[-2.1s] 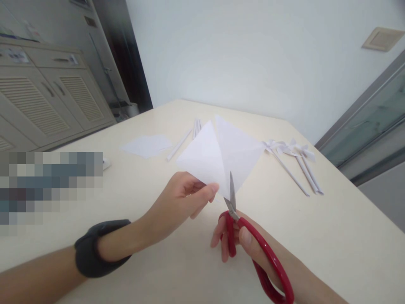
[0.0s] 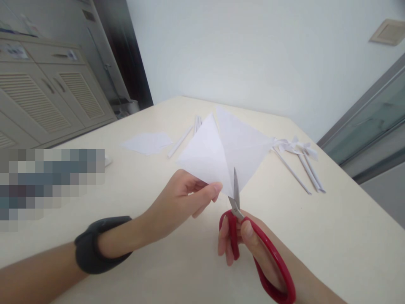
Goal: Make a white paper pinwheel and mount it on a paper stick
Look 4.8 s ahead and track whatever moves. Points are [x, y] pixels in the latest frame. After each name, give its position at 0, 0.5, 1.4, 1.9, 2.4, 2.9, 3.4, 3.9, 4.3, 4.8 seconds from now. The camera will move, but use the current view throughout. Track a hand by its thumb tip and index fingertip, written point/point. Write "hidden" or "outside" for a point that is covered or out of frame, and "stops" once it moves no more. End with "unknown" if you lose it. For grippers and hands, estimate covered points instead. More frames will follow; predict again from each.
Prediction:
white paper square with diagonal slits: [224, 150] [227, 151] [227, 155] [229, 159] [230, 162] [230, 163] [229, 166] [229, 166] [229, 169] [230, 171]
left hand: [219, 184]/[200, 213] [219, 185]/[200, 214] [221, 187]/[202, 214] [222, 190]/[201, 219] [223, 193]/[203, 220] [223, 195]/[201, 224] [221, 200]/[201, 222] [223, 201]/[201, 225] [221, 205]/[199, 224] [224, 205]/[199, 223]
right hand: [243, 222]/[228, 252] [240, 221]/[230, 249] [238, 221]/[236, 254] [239, 216]/[233, 250] [243, 219]/[230, 247] [237, 219]/[232, 251] [237, 220]/[232, 252] [237, 221]/[228, 245] stops

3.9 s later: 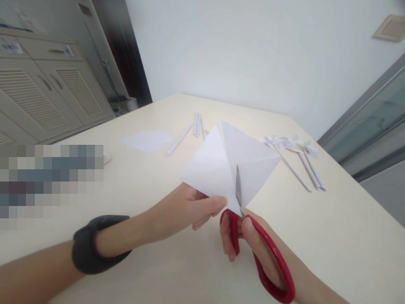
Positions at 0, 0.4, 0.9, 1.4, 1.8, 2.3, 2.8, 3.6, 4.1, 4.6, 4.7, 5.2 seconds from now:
white paper square with diagonal slits: [230, 165] [229, 168] [231, 170] [231, 174] [232, 175] [232, 175] [234, 174] [233, 176] [235, 181] [235, 182] [236, 182] [237, 180]
left hand: [223, 200]/[201, 224] [221, 203]/[200, 223] [224, 203]/[199, 222] [224, 209]/[199, 227] [226, 207]/[196, 221] [224, 194]/[196, 219] [226, 195]/[197, 218] [226, 196]/[194, 220] [227, 198]/[193, 222] [229, 199]/[192, 223] [230, 200]/[193, 223] [225, 187]/[212, 208]
right hand: [237, 219]/[228, 244] [241, 217]/[228, 242] [239, 216]/[228, 245] [236, 219]/[234, 252] [232, 227]/[235, 255] [238, 219]/[233, 252] [242, 217]/[233, 252] [238, 219]/[229, 247] [238, 218]/[237, 258] [241, 216]/[238, 258] [238, 216]/[240, 261] [238, 213]/[243, 253]

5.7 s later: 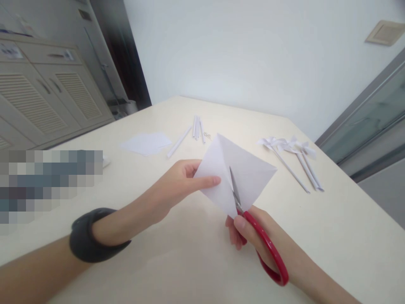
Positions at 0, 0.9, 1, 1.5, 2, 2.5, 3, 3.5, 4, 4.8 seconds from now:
red-handled scissors: [242, 214] [253, 203] [254, 207] [272, 227] stops
white paper square with diagonal slits: [230, 173] [223, 157] [226, 161] [237, 173] [233, 199] [237, 203] [238, 204] [238, 208] [237, 210] [238, 215]
left hand: [216, 182]/[223, 178] [212, 162]/[218, 170] [217, 166]/[224, 173] [229, 172]/[239, 177] [230, 190]/[238, 186] [233, 198]/[239, 185] [232, 200]/[239, 186] [233, 209]/[244, 189] [231, 212]/[243, 190] [236, 217]/[246, 195]
right hand: [231, 215]/[238, 239] [262, 208]/[253, 203] [264, 210]/[254, 205] [262, 195]/[255, 193] [257, 190]/[257, 197] [254, 192]/[257, 200] [253, 201]/[239, 183] [247, 208]/[235, 185] [245, 210]/[234, 190] [243, 219]/[232, 195]

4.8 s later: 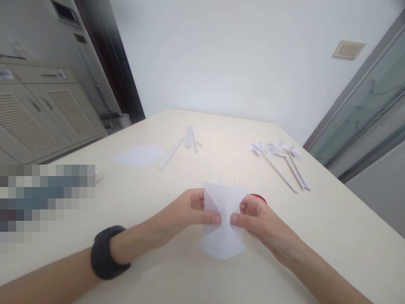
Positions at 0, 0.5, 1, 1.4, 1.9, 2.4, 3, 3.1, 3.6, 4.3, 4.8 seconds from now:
white paper square with diagonal slits: [225, 218] [226, 209] [222, 210] [219, 217] [218, 226] [220, 239] [215, 239] [218, 240] [223, 247] [223, 250] [221, 251]
left hand: [224, 220]/[233, 199] [224, 208]/[230, 192] [222, 199]/[224, 190] [218, 198]/[219, 194] [222, 204]/[227, 203] [221, 211]/[227, 210] [223, 208]/[224, 215] [223, 208]/[223, 215] [225, 211]/[224, 221] [224, 211]/[228, 222] [227, 214]/[227, 223]
right hand: [229, 221]/[219, 199] [232, 205]/[224, 191] [230, 206]/[224, 191] [230, 205]/[233, 198] [238, 199]/[238, 205] [234, 206]/[232, 211] [232, 209]/[230, 211] [232, 209]/[230, 212] [232, 209]/[228, 210] [236, 213]/[227, 213] [238, 215]/[226, 214]

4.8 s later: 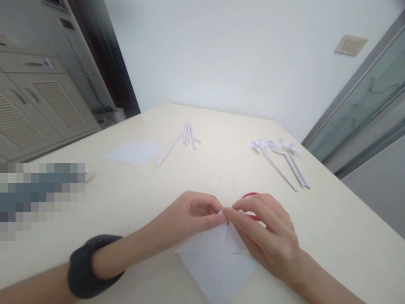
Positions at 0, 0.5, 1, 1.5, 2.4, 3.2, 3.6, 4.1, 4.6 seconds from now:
white paper square with diagonal slits: [223, 255] [220, 256] [215, 255] [212, 249] [217, 237] [214, 240] [211, 248] stops
left hand: [229, 215]/[228, 225] [228, 216]/[225, 226] [225, 220]/[226, 228] [227, 216]/[223, 223] [224, 216]/[227, 217] [222, 214]/[224, 214] [226, 215]/[222, 221] [223, 215]/[220, 223] [225, 216]/[223, 221]
right hand: [239, 216]/[227, 216] [233, 214]/[229, 217] [231, 216]/[233, 223] [226, 217]/[230, 222] [229, 210]/[233, 217] [228, 210]/[234, 219] [227, 215]/[232, 222] [226, 214]/[228, 219] [228, 213]/[229, 220]

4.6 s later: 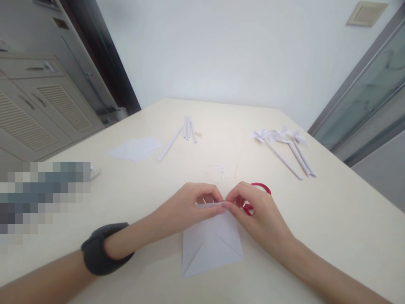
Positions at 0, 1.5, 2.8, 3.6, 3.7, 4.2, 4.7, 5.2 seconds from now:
white paper square with diagonal slits: [211, 234] [209, 237] [210, 239] [211, 234] [211, 234] [211, 237] [205, 262] [204, 273]
left hand: [225, 205]/[224, 210] [223, 210]/[223, 215] [225, 212]/[222, 217] [225, 208]/[223, 211] [225, 208]/[224, 212] [225, 207]/[222, 211] [227, 219]/[222, 221] [227, 226]/[221, 227]
right hand: [228, 203]/[230, 209] [229, 203]/[230, 209] [228, 207]/[232, 216] [231, 206]/[231, 211] [232, 206]/[231, 211] [230, 206]/[231, 212] [240, 214]/[232, 222] [239, 216]/[230, 228]

